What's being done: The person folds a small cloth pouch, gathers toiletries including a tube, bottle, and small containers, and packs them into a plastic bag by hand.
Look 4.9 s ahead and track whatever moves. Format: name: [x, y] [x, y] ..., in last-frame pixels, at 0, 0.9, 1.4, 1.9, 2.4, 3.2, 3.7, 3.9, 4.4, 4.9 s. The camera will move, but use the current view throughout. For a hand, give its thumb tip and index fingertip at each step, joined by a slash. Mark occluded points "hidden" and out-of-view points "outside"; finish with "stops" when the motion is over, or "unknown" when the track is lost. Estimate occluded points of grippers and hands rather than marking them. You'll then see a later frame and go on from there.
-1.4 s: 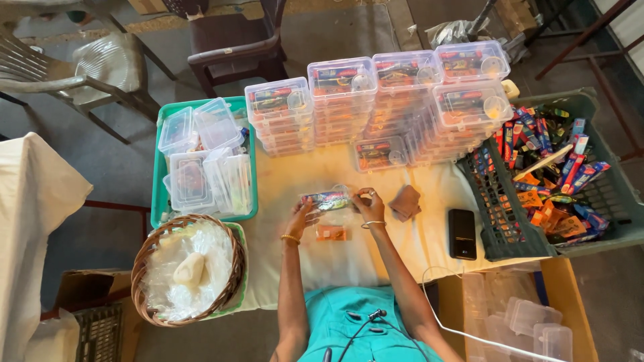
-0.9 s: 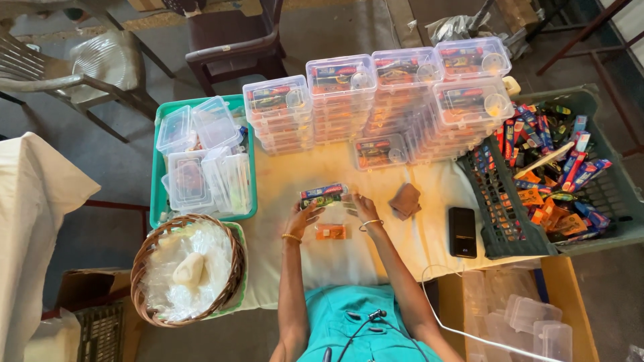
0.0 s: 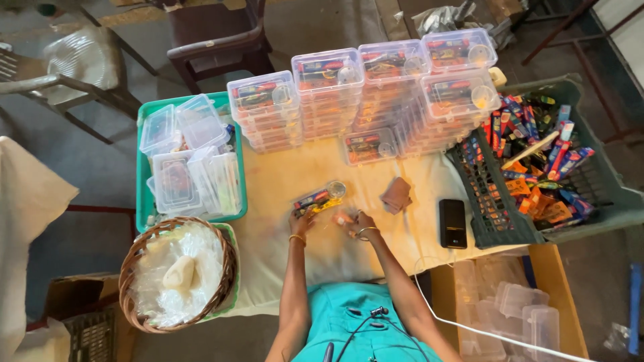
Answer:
small orange packet: [343, 218] [337, 199] [337, 196] [336, 201] [315, 215] [293, 221] [288, 223] [291, 220] [318, 204] [318, 210]
red and blue toothpaste pack: [312, 198] [297, 199] [297, 199] [297, 199] [297, 199] [297, 199] [297, 199] [299, 195] [340, 198] [339, 205]
black and green packet: [319, 206] [297, 208] [297, 208] [297, 208] [297, 208] [297, 208] [296, 208] [295, 206] [331, 201] [329, 205]
clear plastic bag: [320, 201] hidden hidden hidden hidden [302, 223] [299, 217] [300, 205] [325, 199] [324, 204]
left hand: [311, 206]/[304, 205] [288, 217]/[268, 209] [285, 221]/[274, 214] [284, 221]/[274, 213] [285, 220]/[276, 212] [291, 221]/[277, 211] [322, 223]/[325, 219] [316, 206]/[317, 200] [310, 192]/[310, 191] [303, 196]/[304, 195]
right hand: [342, 226]/[352, 219] [341, 203]/[347, 198] [340, 203]/[346, 198] [344, 198]/[343, 195] [326, 209]/[325, 203] [318, 208]/[319, 207] [342, 210]/[343, 209] [345, 208]/[350, 200] [338, 205]/[341, 189] [340, 199]/[340, 187]

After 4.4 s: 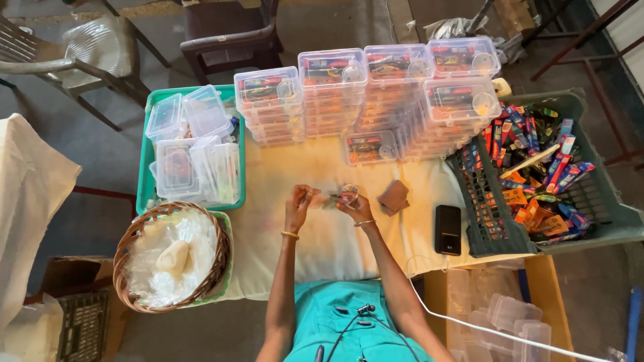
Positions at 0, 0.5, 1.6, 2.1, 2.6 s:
left hand: [310, 190]/[310, 190] [303, 194]/[304, 193] [299, 201]/[304, 200] [304, 197]/[290, 191] [303, 202]/[300, 196]

